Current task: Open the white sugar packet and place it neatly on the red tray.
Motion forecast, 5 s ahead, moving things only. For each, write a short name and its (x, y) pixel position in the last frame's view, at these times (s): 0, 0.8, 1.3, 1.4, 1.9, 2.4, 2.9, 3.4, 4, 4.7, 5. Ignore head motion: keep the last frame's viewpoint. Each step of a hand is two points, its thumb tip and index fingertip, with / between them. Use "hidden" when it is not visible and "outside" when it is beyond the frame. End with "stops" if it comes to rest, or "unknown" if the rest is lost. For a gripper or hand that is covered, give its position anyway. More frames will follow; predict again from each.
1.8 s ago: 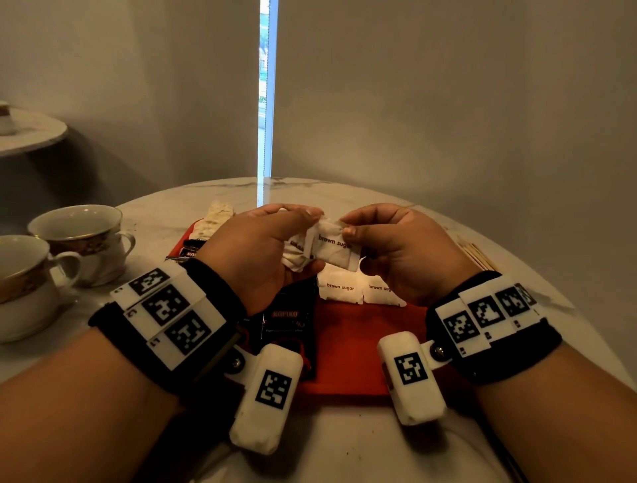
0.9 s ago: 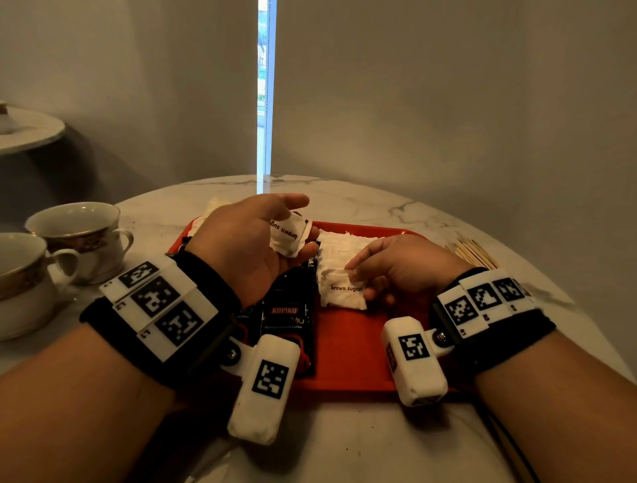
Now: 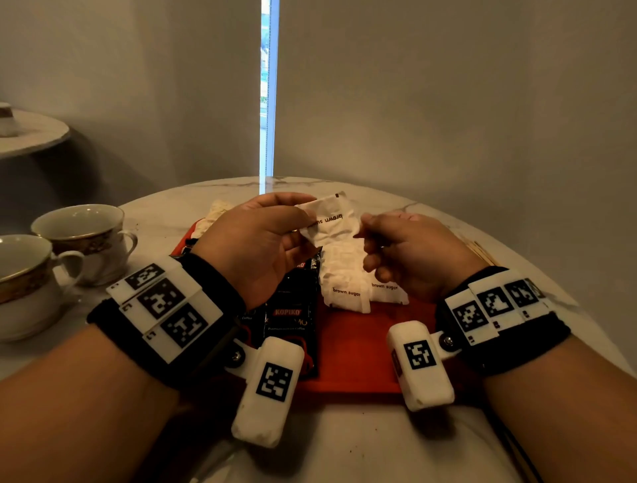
white sachet labelled brown sugar: (329, 218) (346, 211) (336, 233) (337, 227) (337, 245) (330, 237) (342, 247) (398, 284) (391, 295) stops
left hand: (319, 215)/(316, 199) (332, 218)/(326, 208) (332, 218)/(329, 210) (325, 219)/(324, 209) (329, 217)/(329, 216) (324, 210)/(320, 211) (330, 219)/(326, 218) (315, 211)/(315, 211) (313, 206)/(310, 208) stops
right hand: (360, 218)/(356, 236) (352, 221)/(348, 210) (345, 224)/(340, 218) (344, 221)/(343, 216) (336, 224)/(335, 226) (356, 222)/(351, 225) (346, 233)/(340, 228) (394, 278)/(387, 272) (390, 287)/(387, 285) (352, 263)/(343, 281) (351, 265)/(342, 282)

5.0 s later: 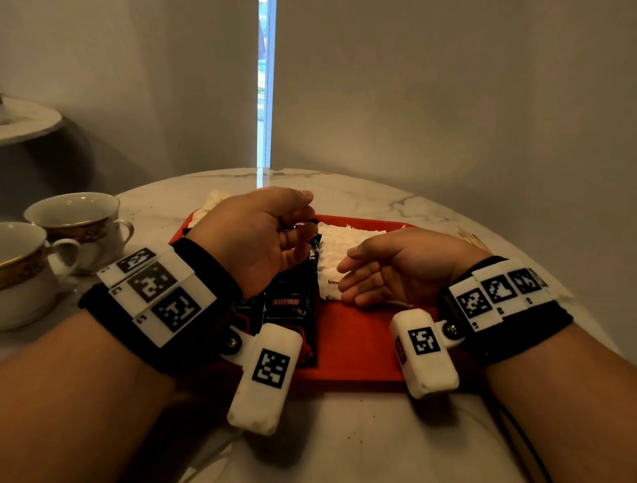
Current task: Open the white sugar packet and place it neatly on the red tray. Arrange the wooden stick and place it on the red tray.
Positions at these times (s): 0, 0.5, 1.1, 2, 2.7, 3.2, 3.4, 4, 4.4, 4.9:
red plastic tray: (316, 292) (316, 292) (316, 292) (316, 292) (316, 292) (316, 292) (316, 292) (299, 275) (289, 267) (281, 269)
left hand: (313, 194)/(307, 199) (311, 195)/(307, 198) (310, 196)/(306, 198) (306, 193)/(304, 197) (305, 192)/(303, 195) (344, 219)/(344, 224) (374, 256)/(377, 268) (388, 279)/(386, 300) (363, 257)/(367, 275) (307, 189)/(314, 202)
right hand: (350, 256)/(341, 272) (386, 241)/(377, 259) (397, 217)/(393, 240) (408, 186)/(385, 225) (416, 184)/(381, 219) (419, 193)/(414, 220) (422, 202)/(425, 227) (434, 186)/(415, 223) (442, 193)/(421, 237) (458, 225)/(474, 238)

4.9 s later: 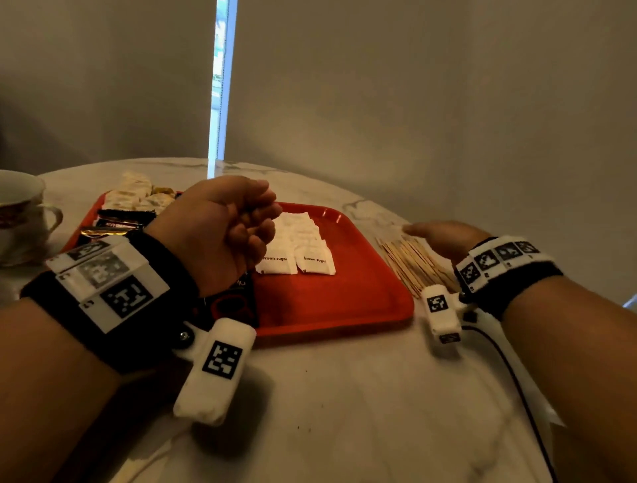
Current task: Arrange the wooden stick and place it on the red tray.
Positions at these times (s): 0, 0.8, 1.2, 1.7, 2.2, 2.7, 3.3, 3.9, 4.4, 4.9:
bundle of wooden stir sticks: (418, 267) (409, 252) (411, 249) (427, 243) (416, 219) (282, 211) (264, 205) (299, 182) (289, 177) (275, 179)
left hand: (267, 186)/(273, 201) (264, 182)/(274, 200) (264, 183)/(274, 200) (262, 181)/(271, 197) (259, 178)/(269, 193) (293, 194)/(294, 199) (277, 177)/(298, 190) (335, 177)/(337, 183) (314, 147)/(317, 173) (314, 165)/(314, 179)
right hand: (404, 229)/(416, 242) (395, 259)/(422, 255) (405, 255)/(426, 258) (415, 249)/(426, 260) (399, 214)/(401, 217) (277, 215)/(246, 214) (266, 248)/(248, 226) (314, 248)/(294, 230) (347, 169)/(316, 209) (342, 166)/(296, 198)

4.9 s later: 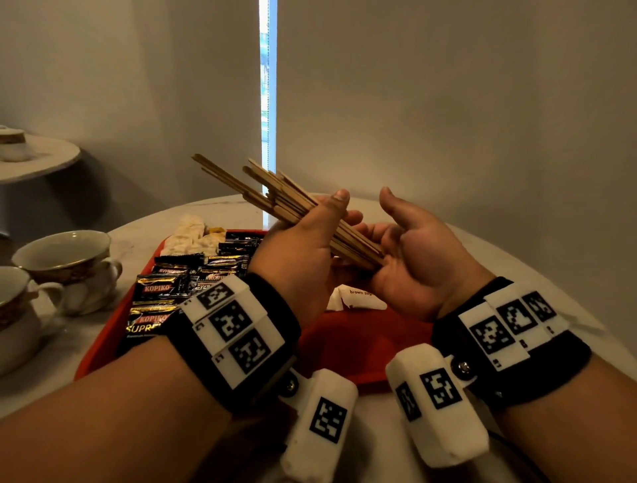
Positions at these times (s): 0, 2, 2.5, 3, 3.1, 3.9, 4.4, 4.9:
bundle of wooden stir sticks: (304, 214) (364, 259) (363, 263) (351, 246) (332, 228) (307, 204) (312, 211) (313, 212)
right hand: (380, 189)/(334, 228) (337, 208)/(307, 165) (332, 213)/(303, 178) (355, 194)/(347, 138) (367, 185)/(355, 166) (351, 237)/(352, 235) (407, 175)/(345, 204) (368, 199)/(337, 223)

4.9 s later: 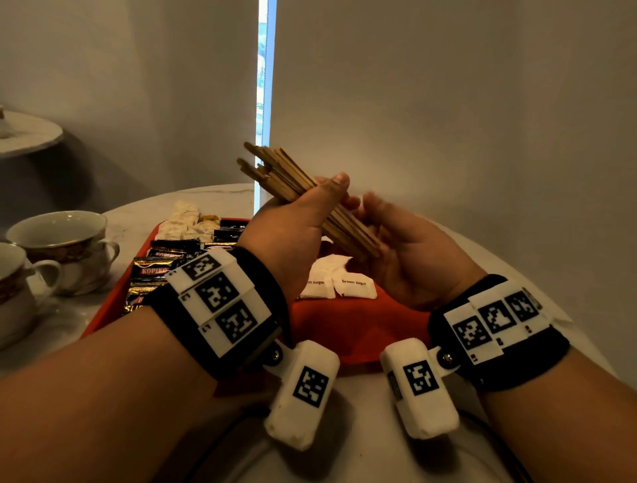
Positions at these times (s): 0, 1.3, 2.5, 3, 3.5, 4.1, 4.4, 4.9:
bundle of wooden stir sticks: (313, 201) (347, 251) (326, 202) (298, 175) (318, 200) (351, 227) (349, 226) (345, 255)
left hand: (340, 173)/(348, 194) (318, 161)/(352, 174) (375, 205)/(357, 209) (338, 156)/(328, 160) (374, 190)/(366, 199) (410, 228)/(395, 244) (397, 219)/(381, 208) (315, 151)/(360, 174)
right hand: (366, 191)/(334, 213) (323, 275)/(330, 276) (341, 264)/(318, 250) (438, 184)/(366, 217) (426, 176)/(333, 197) (339, 271)/(323, 241) (335, 269)/(333, 260) (325, 296)/(333, 292)

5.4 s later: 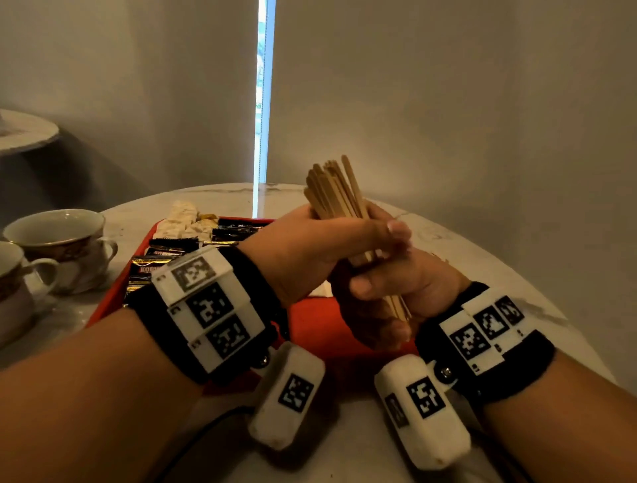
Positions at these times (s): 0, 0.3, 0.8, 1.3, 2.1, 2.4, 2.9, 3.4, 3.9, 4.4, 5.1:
bundle of wooden stir sticks: (360, 239) (336, 213) (340, 210) (322, 187) (314, 184) (307, 184) (341, 219) (334, 243) (341, 249) (357, 233) (330, 188)
left hand: (395, 234)/(397, 233) (365, 187)/(367, 199) (392, 227)/(376, 232) (380, 177)/(372, 207) (373, 170)/(363, 199) (363, 170)/(367, 194) (394, 226)/(389, 247) (232, 66)/(296, 74) (332, 143)/(362, 162) (402, 241)/(386, 201) (370, 179)/(378, 182)
right hand: (337, 283)/(345, 290) (334, 278)/(329, 265) (348, 272)/(351, 282) (428, 166)/(320, 194) (355, 207)/(318, 224) (351, 215)/(321, 224) (327, 275)/(313, 244) (324, 297)/(340, 293) (329, 303)/(350, 302) (350, 293)/(361, 292) (426, 175)/(328, 196)

